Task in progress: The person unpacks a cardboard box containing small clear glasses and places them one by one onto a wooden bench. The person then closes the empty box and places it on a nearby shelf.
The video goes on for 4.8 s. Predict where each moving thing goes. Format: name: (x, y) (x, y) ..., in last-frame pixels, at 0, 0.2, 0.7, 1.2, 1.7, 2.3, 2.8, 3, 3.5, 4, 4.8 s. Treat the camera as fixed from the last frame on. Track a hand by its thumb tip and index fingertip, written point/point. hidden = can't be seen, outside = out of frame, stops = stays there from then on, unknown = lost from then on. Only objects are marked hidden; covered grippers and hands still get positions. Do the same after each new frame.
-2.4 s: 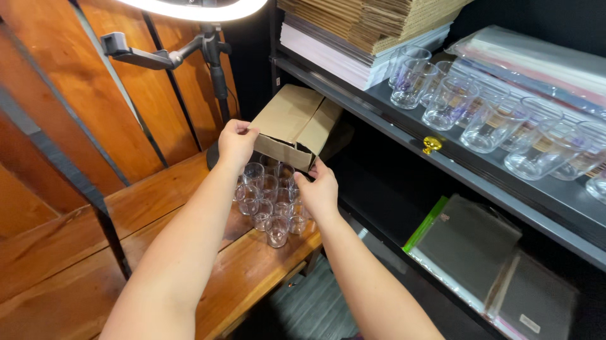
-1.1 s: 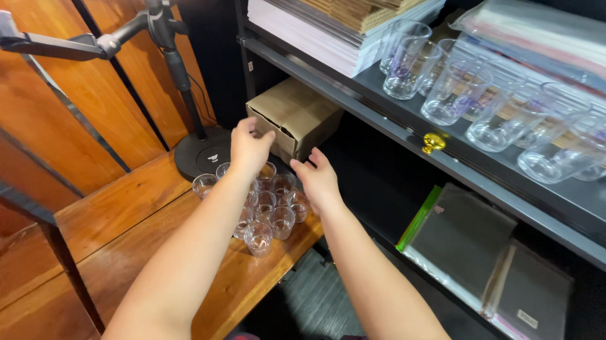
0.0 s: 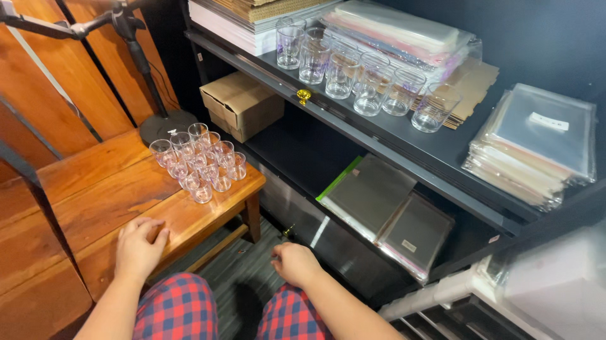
small clear glass: (199, 188) (199, 188) (199, 188) (199, 188) (199, 188) (199, 185) (198, 189) (204, 187) (312, 125) (386, 102) (389, 105)
left hand: (165, 231)/(162, 223) (166, 229)/(163, 221) (164, 232)/(160, 226) (155, 233)/(155, 228) (160, 223)/(155, 220) (194, 199)/(187, 188) (196, 203)/(186, 194) (205, 201)/(193, 191) (307, 145)/(293, 126) (383, 120)/(369, 105) (367, 126)/(362, 113)
right hand: (274, 263)/(274, 258) (280, 267)/(281, 259) (281, 268)/(282, 262) (294, 261)/(298, 255) (228, 240)/(232, 232) (200, 203)/(212, 188) (196, 206)/(205, 192) (202, 202)/(214, 189) (305, 147)/(326, 135) (380, 119)/(406, 108) (389, 128)/(407, 119)

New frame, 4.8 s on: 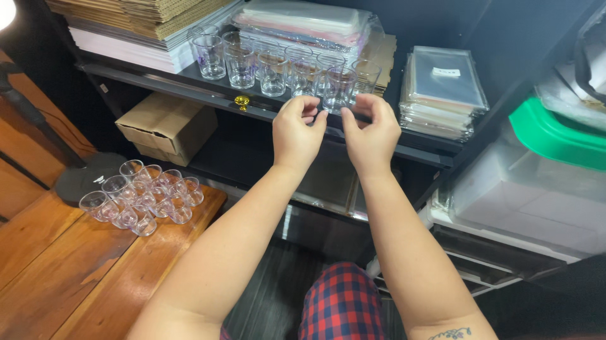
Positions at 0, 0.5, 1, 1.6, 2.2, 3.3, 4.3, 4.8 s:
small clear glass: (178, 209) (178, 209) (178, 209) (169, 215) (174, 216) (364, 104) (378, 96) (375, 102)
left hand: (325, 113)/(317, 103) (274, 201)/(271, 194) (165, 246)/(160, 244) (173, 230)/(157, 220) (179, 229)/(163, 222) (355, 132)/(348, 103) (360, 137)/(366, 112) (271, 214)/(270, 189)
right hand: (345, 110)/(358, 98) (276, 179)/(276, 175) (208, 233)/(207, 227) (174, 236)/(183, 214) (180, 230)/(185, 213) (360, 124)/(381, 109) (371, 125)/(378, 119) (268, 199)/(267, 193)

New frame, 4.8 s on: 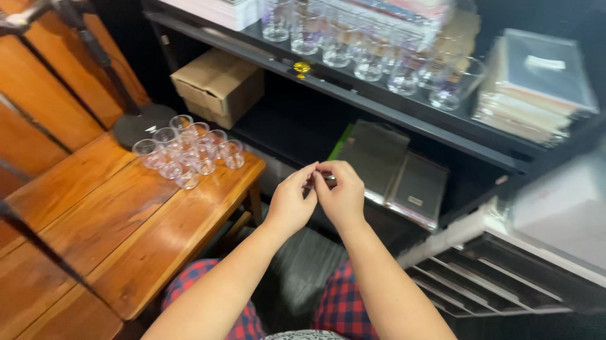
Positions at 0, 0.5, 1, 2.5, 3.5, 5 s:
small clear glass: (232, 154) (232, 154) (232, 154) (249, 119) (246, 117) (241, 122)
left hand: (316, 189)/(318, 164) (257, 208)/(254, 192) (239, 180)/(224, 165) (252, 120)/(238, 117) (258, 123)/(235, 121) (171, 197)/(163, 186)
right hand: (316, 173)/(316, 167) (250, 199)/(249, 192) (241, 173)/(246, 162) (251, 130)/(257, 116) (248, 124)/(248, 117) (188, 198)/(194, 179)

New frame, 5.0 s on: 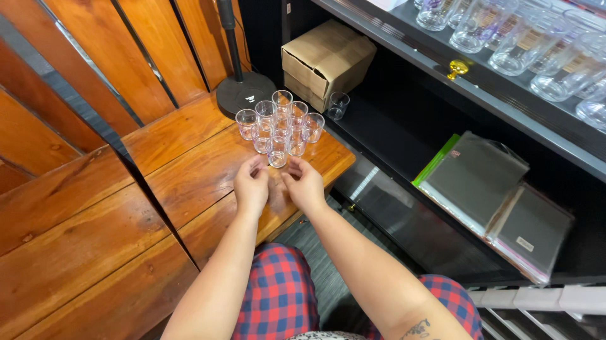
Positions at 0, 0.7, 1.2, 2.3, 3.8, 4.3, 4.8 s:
small clear glass: (276, 154) (280, 161) (314, 163) (356, 117) (358, 108) stops
left hand: (266, 169)/(260, 157) (280, 175)/(268, 160) (315, 181)/(304, 160) (351, 120)/(346, 112) (359, 136)/(351, 130) (322, 181)/(307, 166) (288, 180)/(286, 174)
right hand: (283, 175)/(291, 157) (281, 177)/(292, 158) (312, 176)/(325, 162) (352, 127)/(365, 116) (346, 145)/(353, 131) (299, 184)/(305, 165) (282, 196)/(283, 182)

